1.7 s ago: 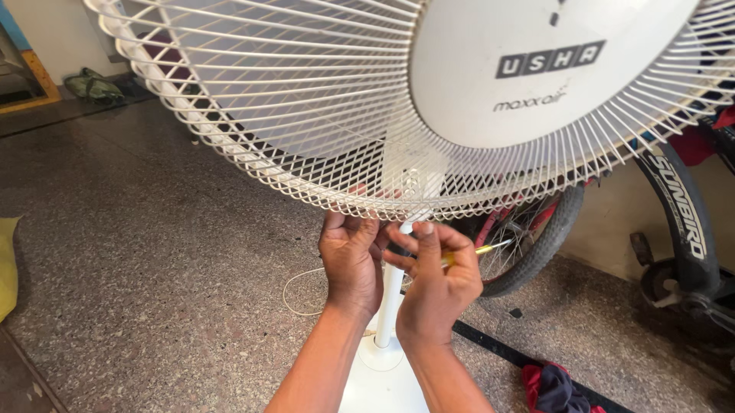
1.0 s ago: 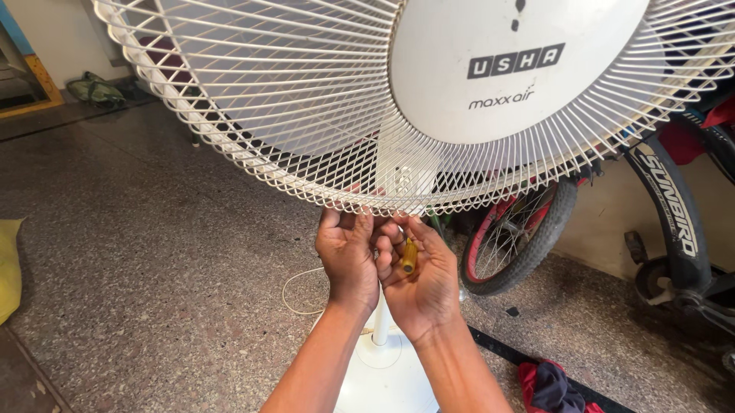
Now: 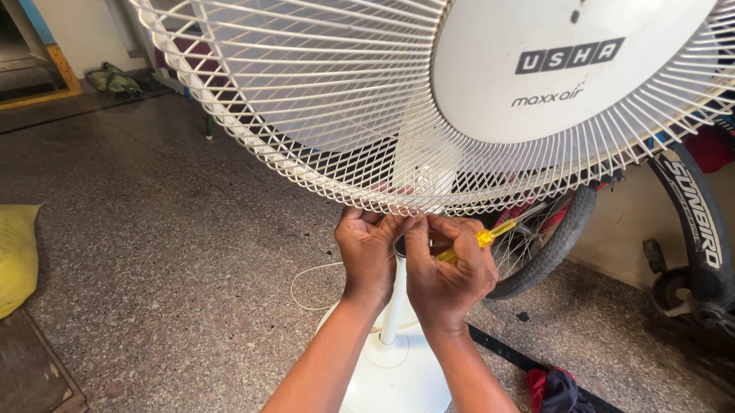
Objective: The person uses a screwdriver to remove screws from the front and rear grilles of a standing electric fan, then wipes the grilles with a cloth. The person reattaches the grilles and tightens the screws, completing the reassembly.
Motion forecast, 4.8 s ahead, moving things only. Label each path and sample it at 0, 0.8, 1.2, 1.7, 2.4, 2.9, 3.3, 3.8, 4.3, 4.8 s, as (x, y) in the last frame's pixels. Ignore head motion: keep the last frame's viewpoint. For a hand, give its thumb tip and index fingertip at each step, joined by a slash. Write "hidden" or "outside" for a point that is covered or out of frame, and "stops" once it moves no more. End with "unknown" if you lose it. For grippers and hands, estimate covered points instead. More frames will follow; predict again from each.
yellow-handled screwdriver: (483, 239) (481, 240) (483, 240) (482, 240) (486, 239) (480, 228) (473, 225) (512, 221) (523, 159) outside
white pedestal fan: (477, 78) (474, 79) (479, 76) (482, 72) (479, 70) (480, 61) (473, 47) (458, 34) outside hidden
left hand: (403, 210)/(393, 195) (403, 205)/(389, 190) (391, 208)/(378, 198) (319, 192)/(321, 173) (232, 140)/(249, 124) (175, 78)/(194, 55) outside outside outside unknown
right hand: (417, 215)/(427, 222) (413, 215)/(424, 224) (417, 216)/(427, 229) (419, 219)/(427, 223) (421, 222)/(429, 223) (422, 225)/(431, 223) (428, 238)/(429, 217) (451, 187)/(447, 167) (439, 147)/(447, 118) unknown

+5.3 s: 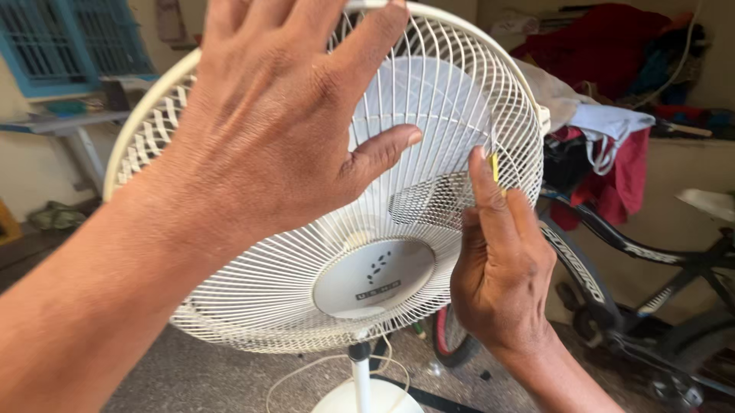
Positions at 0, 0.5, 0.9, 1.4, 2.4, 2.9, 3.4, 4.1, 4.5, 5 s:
yellow-handled screwdriver: (495, 170) (506, 206) (531, 153) (545, 88) (637, 82) outside outside outside outside outside
white pedestal fan: (350, 212) (252, 103) outside outside outside outside (196, 74) (179, 80) outside (104, 55)
left hand: (414, 134)/(396, 8) (378, 174)/(393, 26) outside outside outside outside (488, 71)/(510, 16) (440, 63)/(453, 12) outside (471, 19)/outside
right hand: (470, 210)/(486, 148) (491, 203)/(512, 183) (504, 155)/(527, 130) (503, 84)/(529, 78) (630, 88)/(614, 75) outside outside outside outside outside

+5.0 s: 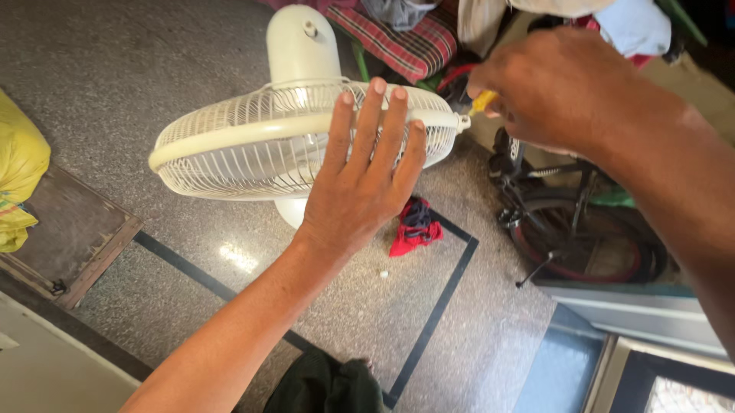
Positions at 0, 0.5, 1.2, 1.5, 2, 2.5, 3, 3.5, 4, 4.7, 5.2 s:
yellow-handled screwdriver: (483, 101) (468, 112) (483, 114) (484, 112) (485, 109) (488, 102) (487, 112) (482, 116) hidden hidden (486, 113)
white pedestal fan: (304, 140) (304, 148) (332, 158) (333, 156) (325, 158) stops
left hand: (413, 150)/(415, 124) (413, 158)/(421, 126) (414, 163)/(433, 133) (410, 159)/(430, 131) (408, 159)/(433, 128) stops
right hand: (508, 115)/(488, 103) (503, 110)/(475, 96) (511, 115)/(501, 90) (507, 117)/(508, 97) (512, 97)/(488, 70) (501, 114)/(504, 66) (490, 108)/(534, 83) (484, 109)/(512, 73) (482, 111)/(482, 82) (472, 120)/(517, 93) (511, 99)/(498, 74)

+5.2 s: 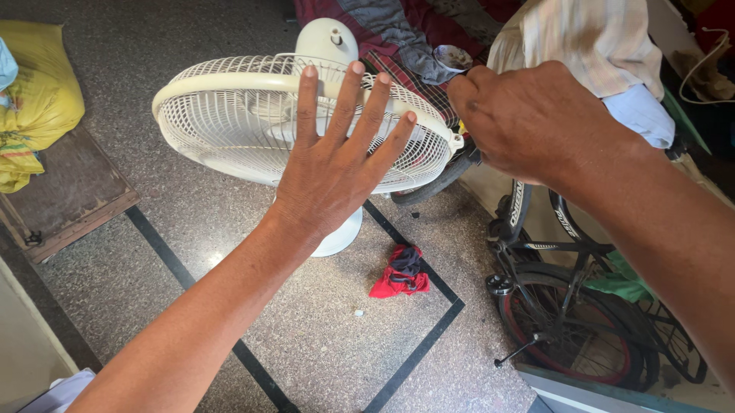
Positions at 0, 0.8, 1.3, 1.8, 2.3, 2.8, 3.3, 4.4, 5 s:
yellow-handled screwdriver: (463, 126) hidden hidden hidden hidden (475, 134) (489, 137) hidden hidden
white pedestal fan: (304, 122) (307, 121) (308, 121) (308, 120) (309, 120) (318, 124) (320, 130) (311, 126) (311, 125)
left hand: (382, 146)/(407, 119) (378, 149)/(409, 120) (382, 149)/(410, 119) (383, 145)/(411, 120) (383, 144)/(411, 117) (397, 173)/(382, 81) (375, 183)/(364, 84) (367, 152)/(403, 119) (367, 145)/(403, 114)
right hand: (487, 117)/(478, 92) (472, 118)/(487, 102) (472, 123)/(476, 96) (456, 106)/(493, 99) (460, 118)/(481, 98) (471, 122)/(487, 107) (503, 144)/(509, 125) (490, 134)/(507, 122) (490, 128)/(486, 120)

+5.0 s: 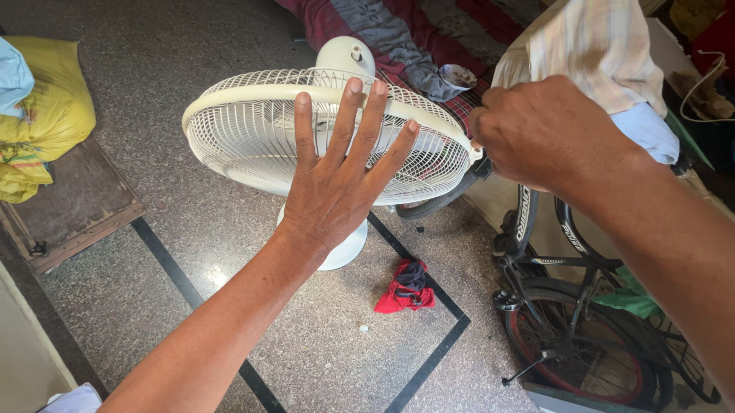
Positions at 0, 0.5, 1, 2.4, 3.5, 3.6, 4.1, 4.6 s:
yellow-handled screwdriver: hidden (485, 139) (483, 135) hidden (470, 112) (481, 103) (516, 186) (492, 185)
white pedestal fan: (330, 135) (331, 136) (329, 135) (329, 135) (332, 134) (331, 135) (369, 140) (380, 158)
left hand: (381, 154)/(417, 124) (383, 155)/(416, 125) (386, 157)/(416, 127) (386, 152)/(419, 124) (385, 154)/(417, 125) (386, 154)/(415, 125) (399, 176)/(371, 92) (308, 168)/(252, 126)
right hand: (498, 137)/(494, 129) (506, 132)/(497, 112) (500, 132)/(506, 108) (458, 127)/(507, 116) (454, 131)/(468, 114) (478, 109)/(469, 108) (500, 187)/(506, 165) (477, 184)/(476, 170)

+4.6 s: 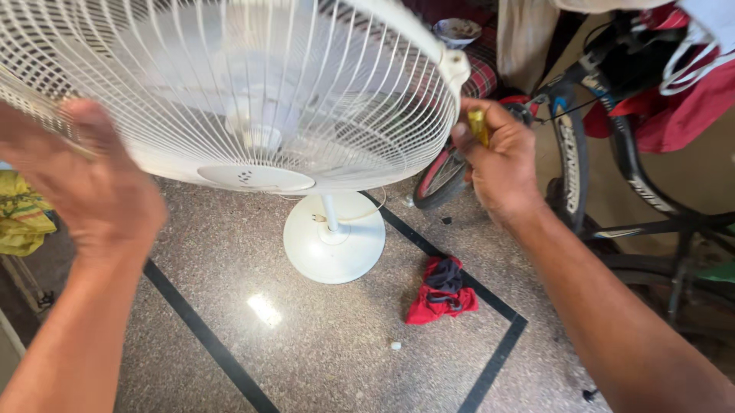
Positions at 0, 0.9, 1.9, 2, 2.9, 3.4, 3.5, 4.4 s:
yellow-handled screwdriver: (478, 124) (448, 160) (402, 158) (400, 157) (371, 164) (353, 167) (349, 167) (343, 160)
white pedestal fan: (258, 103) (285, 133) (299, 90) (297, 88) (307, 87) (299, 97) (301, 100) (306, 115)
left hand: (99, 133)/outside (176, 180)/(186, 153) (286, 152)/(292, 154) (283, 152)/(291, 151) (216, 132)/(217, 113) (214, 133)/(217, 119) (209, 137)/(210, 120) (230, 147)/(220, 121)
right hand: (452, 127)/(448, 107) (433, 155)/(431, 150) (387, 156)/(385, 153) (385, 155)/(383, 151) (351, 162)/(354, 157) (333, 160)/(333, 154) (328, 160)/(329, 154) (320, 154)/(332, 147)

